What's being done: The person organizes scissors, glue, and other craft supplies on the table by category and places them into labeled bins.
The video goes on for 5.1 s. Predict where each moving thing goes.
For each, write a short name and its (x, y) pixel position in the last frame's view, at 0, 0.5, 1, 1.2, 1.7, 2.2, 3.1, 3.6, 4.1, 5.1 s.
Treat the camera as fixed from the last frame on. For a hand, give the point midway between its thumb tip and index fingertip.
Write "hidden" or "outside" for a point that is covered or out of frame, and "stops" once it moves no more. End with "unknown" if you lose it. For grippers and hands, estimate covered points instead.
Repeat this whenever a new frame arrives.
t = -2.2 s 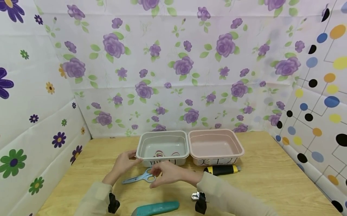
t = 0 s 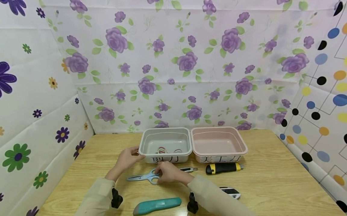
light blue scissors: (145, 177) (146, 177) (145, 177) (146, 178) (146, 180) (147, 181) (154, 179) (162, 165) (166, 156) (173, 142)
right hand: (155, 177) (153, 173) (152, 174) (152, 175) (152, 175) (153, 173) (159, 170) (165, 158) (170, 147) (175, 134)

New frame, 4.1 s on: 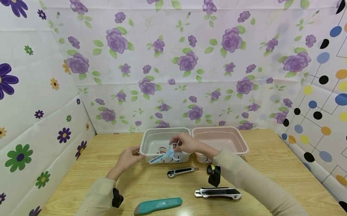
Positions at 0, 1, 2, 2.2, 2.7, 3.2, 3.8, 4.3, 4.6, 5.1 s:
light blue scissors: (166, 156) (173, 142) (174, 148) (174, 148) (171, 151) stops
right hand: (170, 147) (176, 134) (175, 140) (175, 141) (175, 139) (181, 136) (190, 137) (196, 144) (200, 150) (207, 164)

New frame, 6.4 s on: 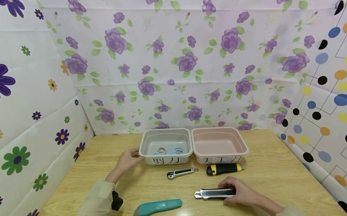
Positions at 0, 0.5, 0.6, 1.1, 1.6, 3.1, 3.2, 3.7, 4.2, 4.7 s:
large silver and black utility knife: (218, 193) (218, 193) (218, 192) (219, 188) (217, 176) (217, 144) (217, 143) (219, 139) (219, 142) (217, 145)
right hand: (217, 191) (217, 192) (217, 192) (217, 187) (215, 174) (215, 144) (216, 142) (218, 139) (218, 141) (216, 145)

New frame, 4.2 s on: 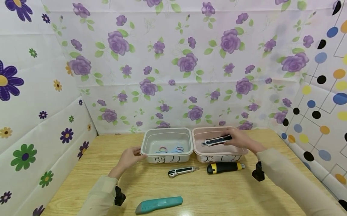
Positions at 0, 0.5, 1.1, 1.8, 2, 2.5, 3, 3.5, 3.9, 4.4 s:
large silver and black utility knife: (219, 140) (217, 144) (217, 148) stops
right hand: (218, 140) (217, 144) (217, 147) (217, 143) (217, 142) (221, 139) (223, 143) (226, 149) (229, 159) (232, 164)

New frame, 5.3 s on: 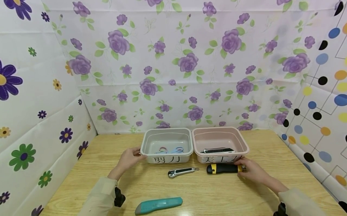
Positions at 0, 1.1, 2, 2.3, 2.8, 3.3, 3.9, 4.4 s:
black and yellow utility knife: (225, 169) (223, 172) (219, 168) (218, 160) (218, 150) (221, 143) (219, 142) (217, 144)
right hand: (232, 167) (227, 170) (223, 166) (222, 158) (223, 149) (225, 141) (222, 140) (220, 141)

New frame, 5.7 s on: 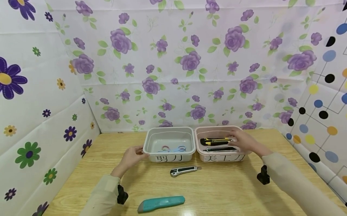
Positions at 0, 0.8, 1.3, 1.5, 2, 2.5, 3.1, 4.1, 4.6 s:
teal utility knife: (161, 203) (161, 203) (161, 203) (161, 203) (161, 203) (161, 203) (160, 202) (177, 193) (191, 173)
right hand: (223, 139) (209, 148) (191, 162) (184, 168) (175, 183) (170, 191) (167, 199) (183, 187) (196, 169)

